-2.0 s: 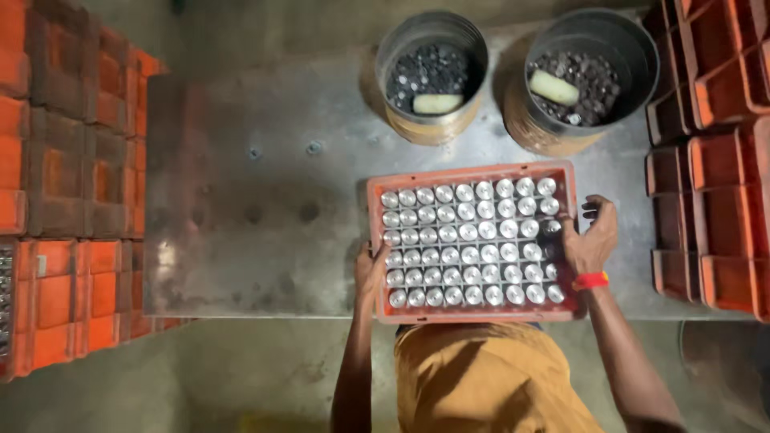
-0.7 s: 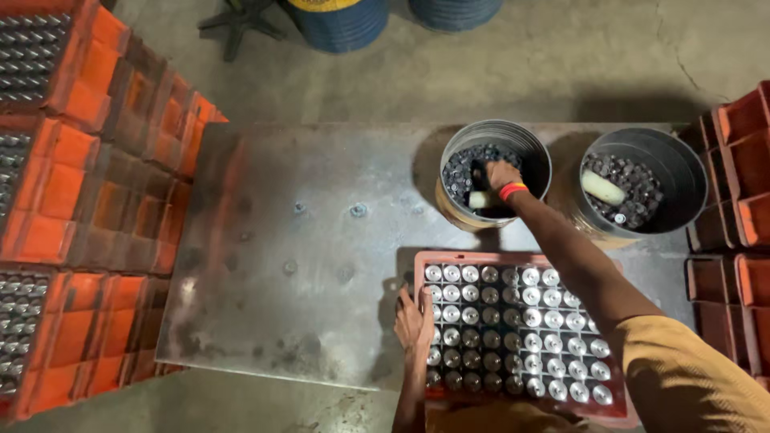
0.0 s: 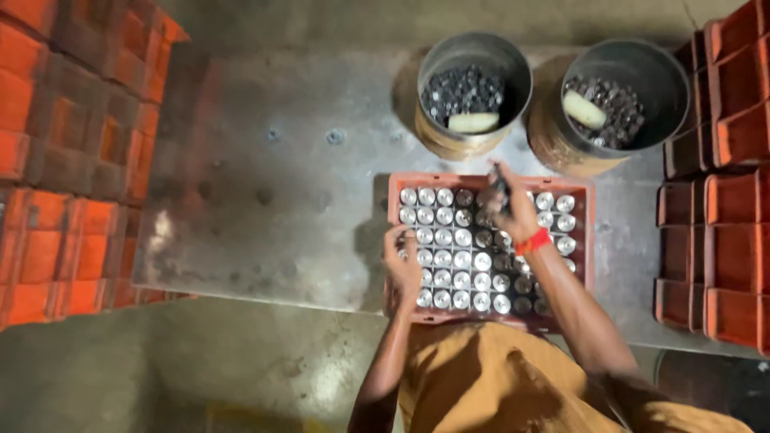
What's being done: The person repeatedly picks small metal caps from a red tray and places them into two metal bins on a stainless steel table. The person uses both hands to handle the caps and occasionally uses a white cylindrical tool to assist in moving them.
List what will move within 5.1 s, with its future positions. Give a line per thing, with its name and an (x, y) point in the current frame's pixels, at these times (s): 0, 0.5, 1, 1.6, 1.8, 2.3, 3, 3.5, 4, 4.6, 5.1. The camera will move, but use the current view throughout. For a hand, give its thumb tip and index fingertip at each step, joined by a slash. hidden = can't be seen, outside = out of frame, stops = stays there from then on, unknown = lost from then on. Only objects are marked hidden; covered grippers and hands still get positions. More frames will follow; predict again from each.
handful of small dark caps: (497, 192) (449, 284) (405, 309) (383, 322) (410, 313) (404, 321) (422, 314) (410, 321) (439, 319) (430, 313) (443, 313)
left hand: (413, 237)/(408, 230) (439, 260)/(463, 249) (389, 291)/(402, 290) (365, 306)/(380, 301) (399, 297)/(408, 293) (394, 304)/(408, 296) (433, 308)/(435, 311) (405, 300)/(418, 298) (440, 302)/(449, 291) (428, 293)/(437, 295) (445, 287)/(455, 294)
right hand: (503, 160)/(495, 171) (434, 281)/(438, 276) (433, 276)/(427, 261) (417, 312)/(411, 302) (432, 303)/(430, 282) (447, 309)/(448, 298) (440, 322)/(437, 292) (455, 318)/(444, 306) (454, 310)/(446, 296) (459, 317)/(456, 308) (481, 306)/(480, 292)

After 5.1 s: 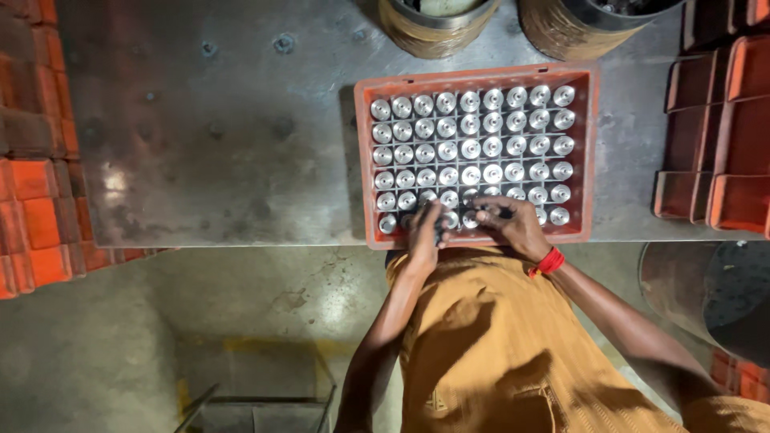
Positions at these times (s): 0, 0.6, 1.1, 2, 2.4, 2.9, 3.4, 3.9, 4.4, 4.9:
handful of small dark caps: (438, 227) (435, 230) (467, 231) (473, 225) (460, 220) (491, 224) (488, 225) (491, 231) (493, 226) (478, 217)
left hand: (437, 201)/(449, 206) (431, 204)/(441, 208) (471, 208)/(481, 224) (480, 211)/(489, 206) (459, 197)/(473, 201) (500, 209)/(505, 193) (483, 206)/(494, 204) (486, 210)/(498, 204) (498, 205)/(512, 207) (479, 197)/(487, 204)
right hand: (477, 216)/(475, 202) (472, 236)/(470, 223) (490, 212)/(486, 209) (497, 223)/(499, 195) (517, 224)/(516, 214) (523, 210)/(516, 199) (548, 222)/(540, 210) (533, 222)/(530, 216) (535, 216)/(528, 208) (563, 229)/(555, 214)

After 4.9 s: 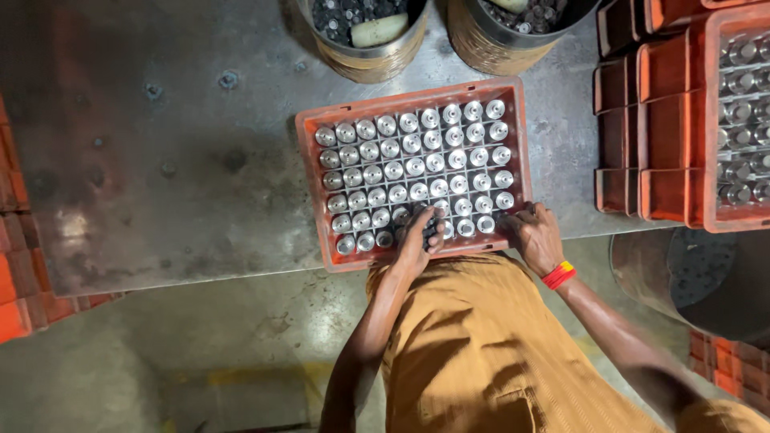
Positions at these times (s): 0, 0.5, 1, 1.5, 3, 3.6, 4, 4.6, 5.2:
handful of small dark caps: (431, 230) (437, 229) (393, 236) (345, 253) (377, 242) (371, 249) (399, 240) (390, 240) (401, 244)
left hand: (429, 210)/(438, 216) (433, 209)/(447, 213) (382, 221)/(393, 218) (324, 237)/(338, 237) (372, 228)/(377, 219) (361, 229)/(368, 228) (394, 224)/(398, 216) (381, 224)/(389, 215) (391, 227)/(401, 224)
right hand: (512, 232)/(503, 219) (504, 225)/(503, 207) (405, 219)/(398, 218) (356, 224)/(347, 217) (380, 230)/(381, 229) (398, 224)/(389, 213) (408, 222)/(401, 219) (406, 233)/(405, 207) (437, 218)/(433, 205)

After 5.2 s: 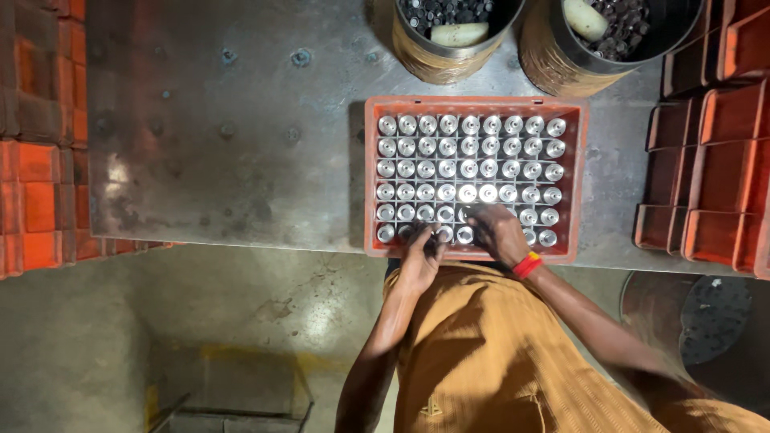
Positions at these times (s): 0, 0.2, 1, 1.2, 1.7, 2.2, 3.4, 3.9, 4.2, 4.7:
handful of small dark caps: (431, 244) (432, 243) (445, 242) (446, 243) (467, 241) (443, 253) hidden hidden hidden hidden
handful of small dark caps: hidden hidden hidden hidden hidden hidden (440, 11) outside (488, 62) (473, 220)
left hand: (424, 226)/(434, 225) (428, 227)/(436, 224) (438, 220)/(445, 219) (451, 223)/(457, 218) (474, 220)/(476, 216) (438, 236)/(438, 231) (363, 197)/(354, 191) (359, 190)/(349, 187) (361, 187)/(348, 183) (466, 201)/(485, 189)
right hand: (473, 224)/(472, 211) (464, 237)/(458, 212) (494, 232)/(486, 214) (487, 234)/(479, 211) (505, 221)/(503, 207) (504, 227)/(498, 221) outside outside (501, 25)/(487, 31) (474, 231)/(475, 228)

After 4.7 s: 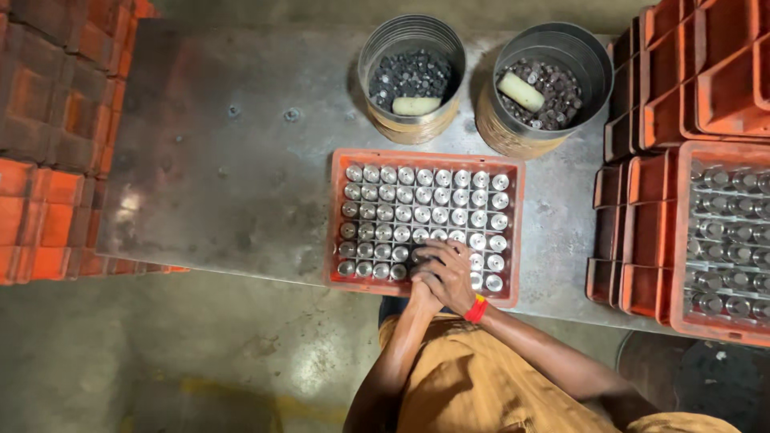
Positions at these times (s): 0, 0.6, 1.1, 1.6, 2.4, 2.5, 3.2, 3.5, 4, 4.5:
handful of small dark caps: (430, 267) (413, 263) (413, 265) (422, 267) (416, 269) (415, 269) (344, 266) (354, 260) (355, 259) (369, 257)
left hand: (429, 250)/(447, 240) (407, 244)/(419, 250) (408, 245)/(415, 249) (422, 248)/(427, 250) (416, 249)/(419, 252) (416, 251)/(420, 253) (335, 252)/(342, 250) (342, 242)/(352, 241) (348, 243)/(355, 245) (374, 244)/(373, 248)
right hand: (423, 276)/(424, 273) (474, 247)/(476, 239) (481, 278)/(477, 264) (509, 257)/(508, 253) (488, 267)/(495, 256) (466, 262)/(473, 247) (361, 238)/(357, 232) (362, 241)/(365, 228) (390, 242)/(380, 229) (380, 259)/(380, 245)

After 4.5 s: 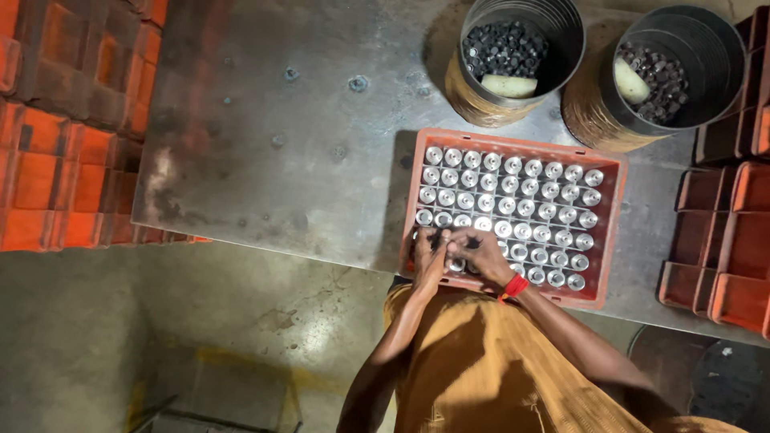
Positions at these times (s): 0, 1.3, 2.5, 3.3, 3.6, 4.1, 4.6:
handful of small dark caps: (436, 244) (449, 262) (486, 259) (495, 260) (484, 255) (502, 256) (500, 262)
left hand: (443, 231)/(439, 235) (450, 244)/(457, 243) (493, 254)/(492, 237) (503, 247)/(506, 239) (482, 237)/(493, 239) (511, 247)/(517, 242) (501, 245)/(510, 244)
right hand: (448, 247)/(447, 232) (481, 238)/(477, 225) (501, 248)/(490, 254) (514, 251)/(515, 235) (538, 241)/(540, 234) (529, 253)/(535, 233) (557, 247)/(549, 234)

